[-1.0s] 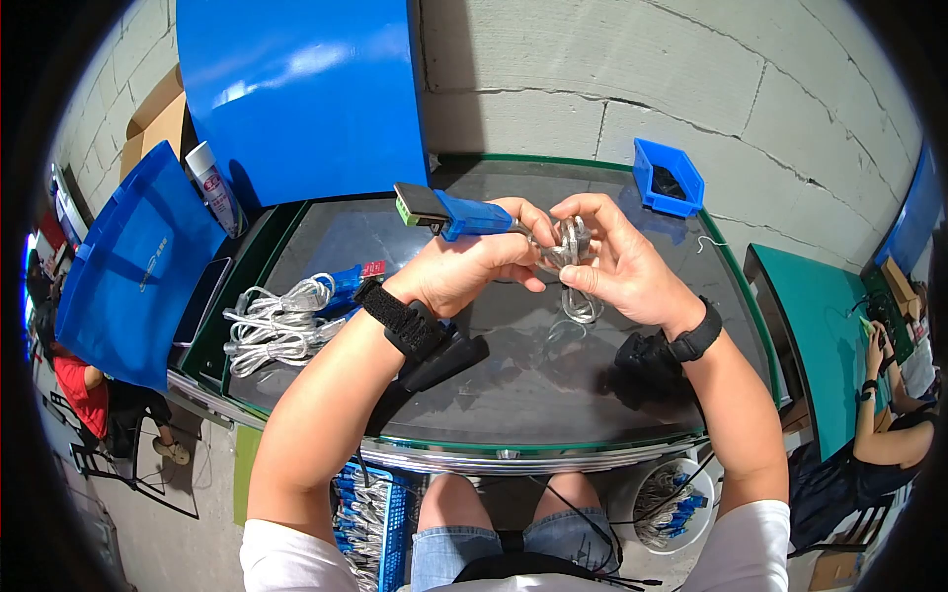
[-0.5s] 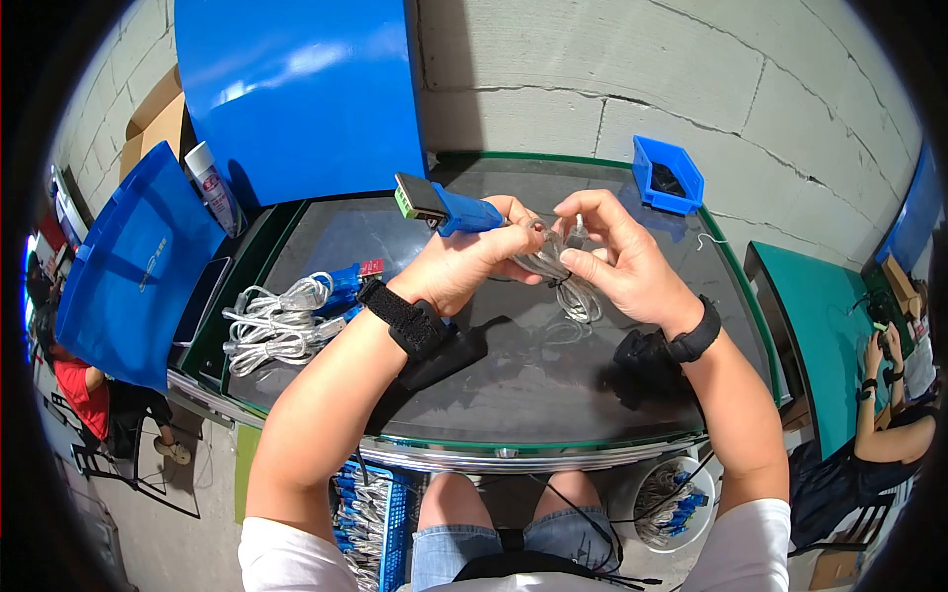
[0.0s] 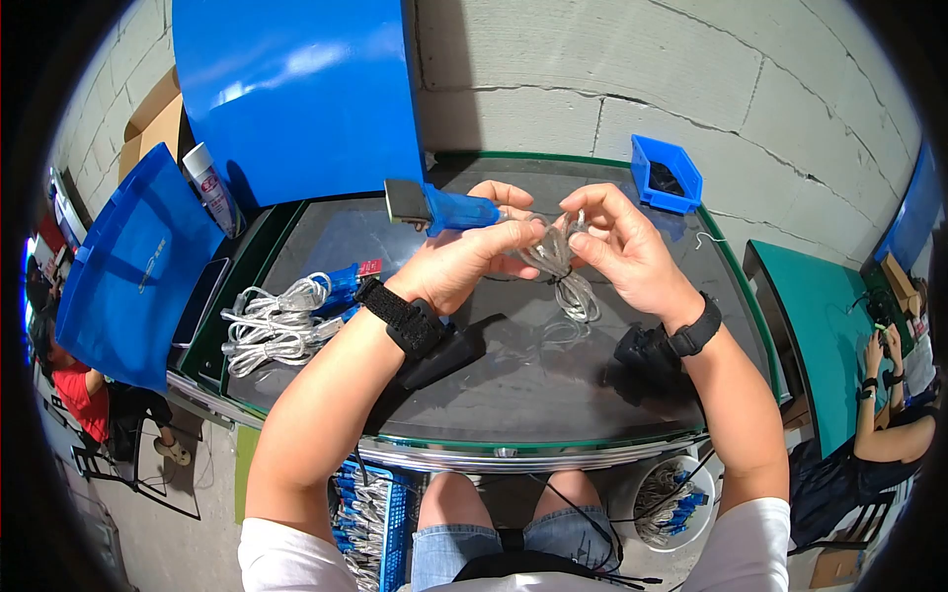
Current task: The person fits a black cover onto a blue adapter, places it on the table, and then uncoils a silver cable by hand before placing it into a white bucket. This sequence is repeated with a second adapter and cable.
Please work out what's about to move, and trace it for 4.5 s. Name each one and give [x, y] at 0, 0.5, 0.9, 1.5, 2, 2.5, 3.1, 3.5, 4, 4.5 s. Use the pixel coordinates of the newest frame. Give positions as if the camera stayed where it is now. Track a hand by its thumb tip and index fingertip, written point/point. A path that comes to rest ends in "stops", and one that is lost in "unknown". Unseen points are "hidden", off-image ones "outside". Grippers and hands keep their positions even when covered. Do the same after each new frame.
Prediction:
coiled silver cable with blue adapter: [557, 265] [543, 272] [541, 275] [510, 214] [519, 209] [519, 215] [518, 218] [519, 210] [520, 212] [522, 220]
left hand: [544, 227]/[531, 205] [563, 278]/[564, 242] [557, 284]/[568, 246] [518, 195]/[509, 176] [555, 234]/[544, 207] [546, 274]/[541, 220] [546, 262]/[537, 230] [541, 259]/[538, 223] [551, 261]/[540, 221] [553, 266]/[546, 231]
right hand: [572, 238]/[568, 208] [577, 228]/[575, 235] [580, 233]/[572, 244] [555, 265]/[548, 246] [568, 243]/[558, 233] [563, 259]/[556, 241] [554, 282]/[538, 223] [568, 267]/[538, 223] [568, 278]/[540, 223] [555, 287]/[542, 230]

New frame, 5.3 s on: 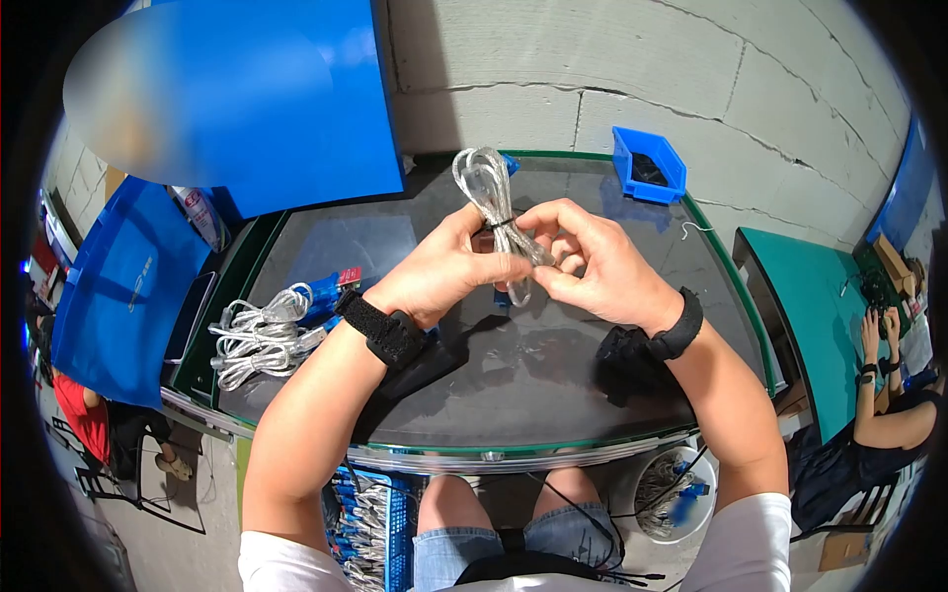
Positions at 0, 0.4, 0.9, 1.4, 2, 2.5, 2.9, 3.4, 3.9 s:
coiled silver cable with blue adapter: [499, 222] [480, 231] [476, 221] [476, 222] [475, 222] [474, 225] [533, 279] [614, 244] [804, 416]
left hand: [540, 252]/[527, 225] [507, 257]/[509, 238] [497, 231]/[501, 227] [493, 225]/[504, 224] [497, 225]/[506, 225] [494, 232]/[503, 230] [561, 321]/[552, 300] [537, 301]/[531, 254] [511, 378]/[516, 330]
right hand: [540, 275]/[527, 231] [539, 269]/[531, 244] [536, 269]/[538, 258] [548, 244]/[547, 247] [542, 259]/[540, 255] [540, 270]/[534, 262] [540, 261]/[515, 239] [618, 238]/[598, 187] [822, 413]/[826, 377]

